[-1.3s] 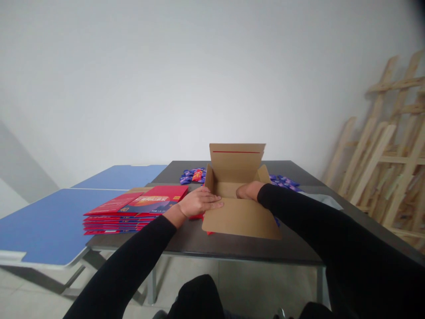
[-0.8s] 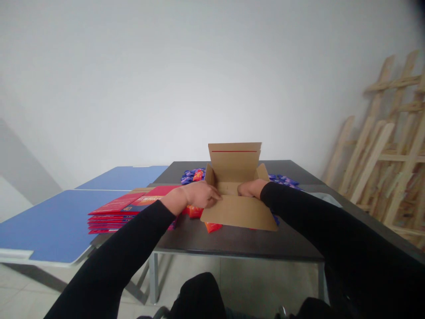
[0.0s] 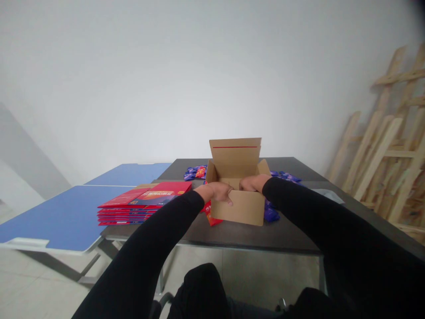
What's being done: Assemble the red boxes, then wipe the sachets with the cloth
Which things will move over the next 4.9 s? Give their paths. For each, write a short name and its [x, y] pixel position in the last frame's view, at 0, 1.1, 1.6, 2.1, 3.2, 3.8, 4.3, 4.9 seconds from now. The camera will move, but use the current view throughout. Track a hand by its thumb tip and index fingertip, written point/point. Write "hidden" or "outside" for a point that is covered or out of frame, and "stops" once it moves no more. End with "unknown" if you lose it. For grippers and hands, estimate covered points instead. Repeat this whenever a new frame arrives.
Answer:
red cardboard box: [236, 186] [237, 177] [237, 178] [235, 176] [230, 172] [230, 174] [235, 172] [237, 169]
left hand: [230, 205]/[231, 198] [230, 199]/[230, 198] [231, 197]/[230, 195] [230, 195]/[228, 191] [216, 176]/[223, 174] [210, 164]/[211, 158] [212, 175]/[218, 168] [220, 174]/[226, 175]

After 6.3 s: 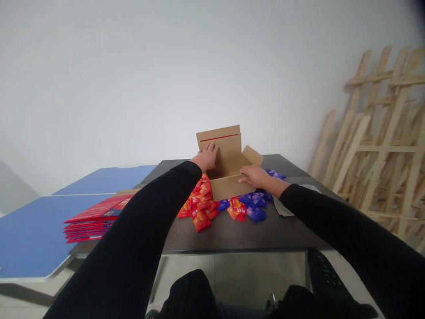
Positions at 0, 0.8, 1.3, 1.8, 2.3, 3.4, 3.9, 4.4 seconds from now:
red cardboard box: [227, 169] [226, 171] [224, 175] [224, 183] [225, 184] [242, 161] [251, 156] [257, 154]
left hand: [214, 167]/[219, 147] [210, 167]/[209, 155] [210, 169]/[209, 166] unknown
right hand: [239, 181]/[240, 177] [238, 183]/[241, 181] [236, 185]/[239, 183] [234, 191]/[235, 188] [234, 192]/[236, 188] [251, 165]/[250, 163] [258, 160]/[259, 159] [264, 157]/[265, 156]

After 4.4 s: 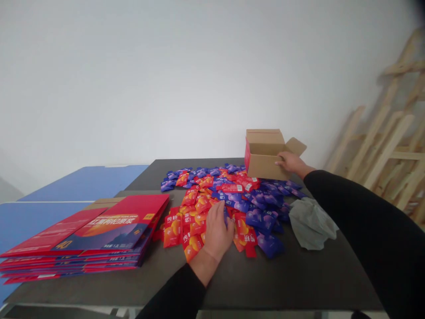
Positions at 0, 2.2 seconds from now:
left hand: [228, 221]/[227, 204] [237, 233]/[240, 214]

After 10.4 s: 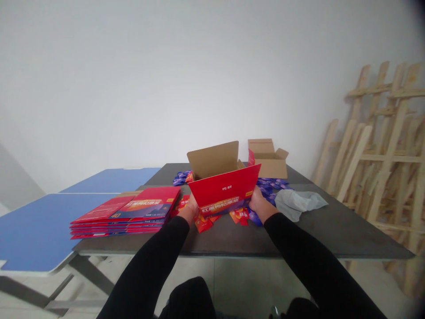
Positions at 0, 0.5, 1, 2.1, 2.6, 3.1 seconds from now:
left hand: [204, 186]/[209, 188] [196, 176]/[207, 180] [204, 180]/[208, 181] [207, 176]/[207, 174] [208, 185]/[208, 181] [209, 193]/[210, 176]
right hand: [245, 177]/[241, 184] [245, 176]/[241, 179] [240, 172]/[240, 176] [239, 173]/[241, 174] [237, 174]/[239, 175] [237, 172]/[236, 170]

